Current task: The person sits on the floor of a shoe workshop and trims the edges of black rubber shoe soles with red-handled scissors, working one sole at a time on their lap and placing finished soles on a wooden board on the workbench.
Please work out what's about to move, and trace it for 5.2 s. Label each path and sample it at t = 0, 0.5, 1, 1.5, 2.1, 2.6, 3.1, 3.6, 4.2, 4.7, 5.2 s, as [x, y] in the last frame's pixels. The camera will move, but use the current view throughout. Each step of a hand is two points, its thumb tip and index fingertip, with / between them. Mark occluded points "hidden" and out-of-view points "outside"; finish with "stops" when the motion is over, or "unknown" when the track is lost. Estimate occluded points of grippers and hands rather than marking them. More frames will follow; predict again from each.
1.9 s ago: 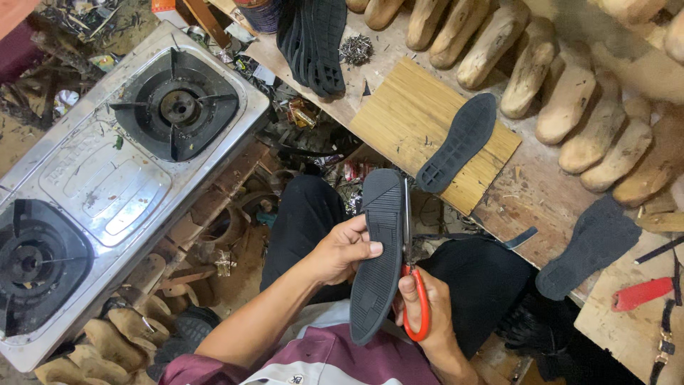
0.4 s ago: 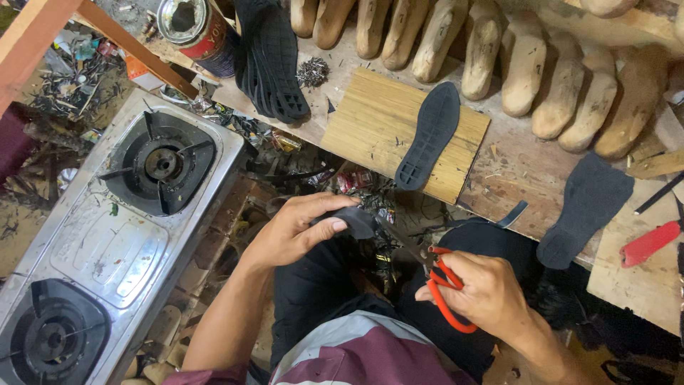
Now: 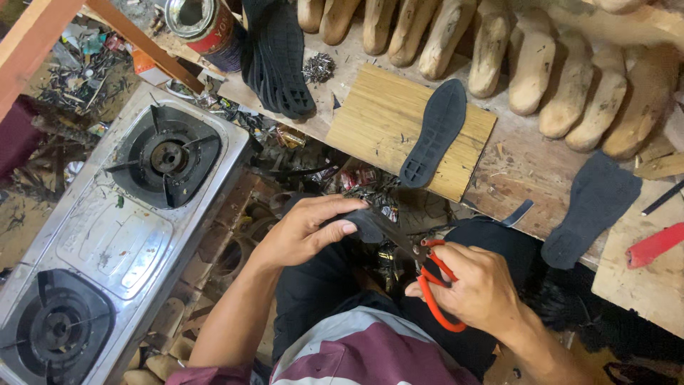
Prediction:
red-handled scissors: [423, 260] [432, 258] [408, 251] [415, 250] [439, 246] [439, 264] [435, 265] [431, 270] [430, 265] stops
black rubber sole: [363, 226] [341, 224] [343, 260] [342, 262] [360, 104] [395, 121] [399, 118] [396, 118] [398, 118] [395, 132] [399, 131]
left hand: [353, 229]/[365, 205] [354, 229]/[350, 177] [325, 191]/[364, 187] [333, 199]/[368, 200] [331, 164]/[298, 139] [398, 177]/[375, 151] [401, 181]/[400, 164] [387, 179]/[384, 162] [393, 175]/[387, 153] [387, 177]/[382, 163] [385, 180]/[383, 166]
right hand: [408, 296]/[429, 258] [417, 280]/[435, 264] [395, 267]/[420, 241] [408, 269]/[432, 248] [424, 260]/[443, 252] [428, 280]/[446, 270] [421, 279]/[443, 261] [417, 280]/[440, 266] stops

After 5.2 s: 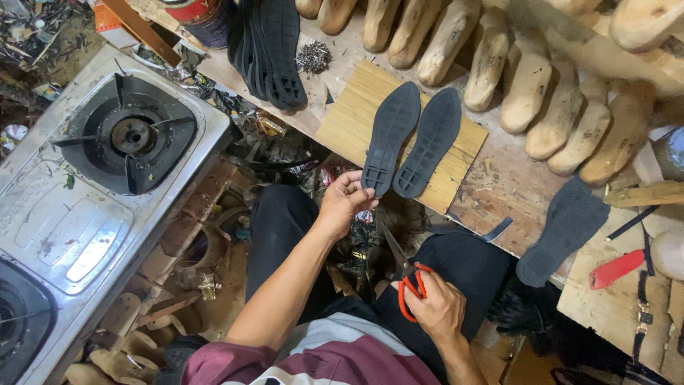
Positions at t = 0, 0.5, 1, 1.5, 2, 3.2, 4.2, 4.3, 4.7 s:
black rubber sole: [390, 137] [390, 138] [386, 161] [380, 169] [378, 167] [379, 132] [382, 125] stops
black rubber sole: [430, 141] [430, 141] [430, 141] [430, 141] [430, 141] [420, 162] [423, 143] stops
left hand: [373, 186]/[371, 171] [372, 185]/[372, 172] [367, 198]/[372, 185] [365, 199]/[373, 193] [358, 199]/[360, 188] [389, 209]/[387, 183] [357, 168]/[359, 172] [357, 167]/[359, 172] [354, 170]/[357, 178]

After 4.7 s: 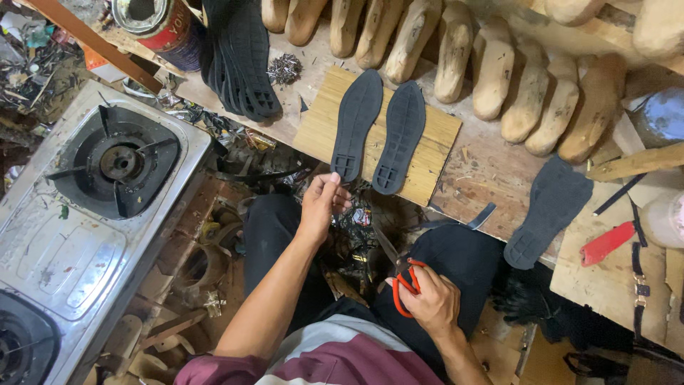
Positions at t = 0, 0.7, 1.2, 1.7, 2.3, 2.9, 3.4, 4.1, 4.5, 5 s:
red-handled scissors: [402, 267] [398, 268] [401, 266] [391, 268] [450, 182] [444, 189] [475, 191] [442, 132] [441, 117] [382, 204]
black rubber sole: [251, 59] [238, 46] [196, 55] [339, 212] hidden hidden hidden [345, 208] [281, 201] [272, 189]
left hand: [337, 170]/[341, 178] [278, 118]/[266, 91] [141, 75]/[128, 58] [318, 220]/[325, 197] [357, 187]/[359, 183] [362, 234]/[354, 241] [361, 219]/[357, 226] [362, 197]/[366, 197] [324, 228]/[328, 214] [299, 199]/[298, 181]
right hand: [393, 282]/[410, 265] [389, 279]/[406, 267] [391, 280]/[409, 267] [377, 273]/[386, 267] [436, 196]/[453, 192] [431, 195]/[448, 185] [445, 193]/[454, 181] [418, 131]/[433, 137] [410, 115]/[427, 116] [352, 216]/[351, 203]

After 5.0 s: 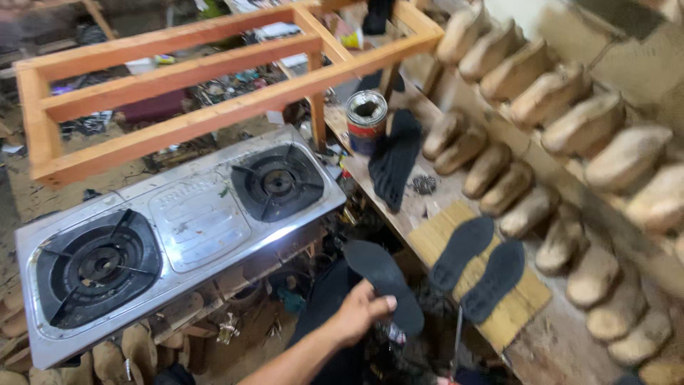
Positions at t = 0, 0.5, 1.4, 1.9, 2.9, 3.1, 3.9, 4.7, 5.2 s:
red-handled scissors: [457, 348] outside outside outside outside outside outside outside outside
black rubber sole: [385, 284] [375, 276] [382, 302] [384, 315] [397, 340] [398, 341] [400, 346] [394, 346] [389, 352]
left hand: [393, 302]/[395, 286] [384, 296]/[386, 282] [379, 315]/[390, 300] [390, 333]/[395, 316] [398, 362]/[408, 343] [397, 361]/[406, 341] [392, 354]/[403, 333] [389, 344]/[398, 330] [387, 346]/[397, 333]
right hand: [427, 342]/[427, 329] outside outside outside outside outside outside outside outside

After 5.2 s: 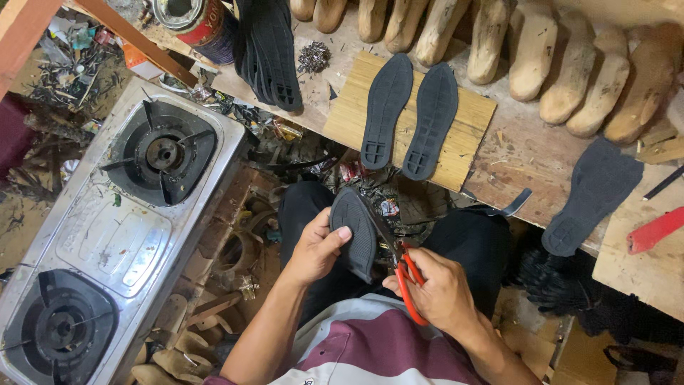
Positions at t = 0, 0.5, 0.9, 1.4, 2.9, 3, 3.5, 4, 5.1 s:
red-handled scissors: [399, 257] [399, 258] [412, 262] [416, 266] [426, 284] [423, 275] [452, 233] [409, 267] [405, 275]
black rubber sole: [354, 232] [357, 233] [350, 230] [346, 242] [344, 272] [355, 276] [396, 247] [308, 196] [322, 213]
left hand: [348, 229]/[354, 210] [345, 231]/[355, 217] [340, 229]/[349, 215] [339, 240]/[352, 227] [342, 275]/[351, 263] [351, 279]/[360, 268] [362, 264]/[398, 272] [321, 211]/[312, 189] [330, 234]/[327, 210]
right hand: [386, 280]/[401, 264] [386, 279]/[400, 258] [400, 283]/[411, 264] [404, 297]/[423, 271] [425, 316]/[441, 293] [415, 314]/[427, 285] [420, 259]/[423, 245] [398, 293]/[409, 268] [394, 300]/[409, 280]

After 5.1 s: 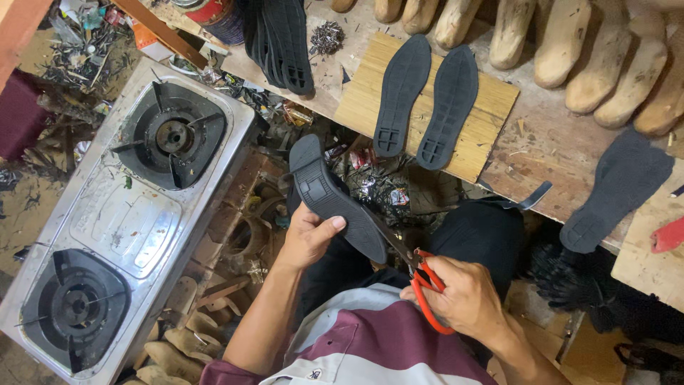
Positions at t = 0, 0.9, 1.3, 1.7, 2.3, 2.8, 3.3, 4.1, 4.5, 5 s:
red-handled scissors: [417, 267] [415, 270] [412, 265] [404, 274] [414, 269] [412, 272] [414, 271] [424, 266] [412, 259] [419, 260]
black rubber sole: [333, 201] [369, 219] [338, 219] [347, 223] [357, 210] [359, 219] [363, 218] [359, 212] [372, 221] [364, 225]
left hand: [340, 223]/[339, 198] [359, 235]/[370, 206] [334, 203]/[328, 182] [342, 211]/[341, 196] [356, 230]/[351, 183] [358, 220]/[361, 195] [363, 217]/[366, 190] [334, 189]/[339, 165] [359, 223]/[361, 185] [356, 233]/[367, 194]
right hand: [405, 292]/[421, 272] [398, 277]/[421, 275] [403, 287]/[409, 275] [394, 295]/[408, 286] [397, 283]/[405, 279] [402, 281]/[415, 291] [403, 282]/[406, 287] [405, 280]/[413, 271] [395, 276]/[413, 247] [404, 291]/[426, 259]

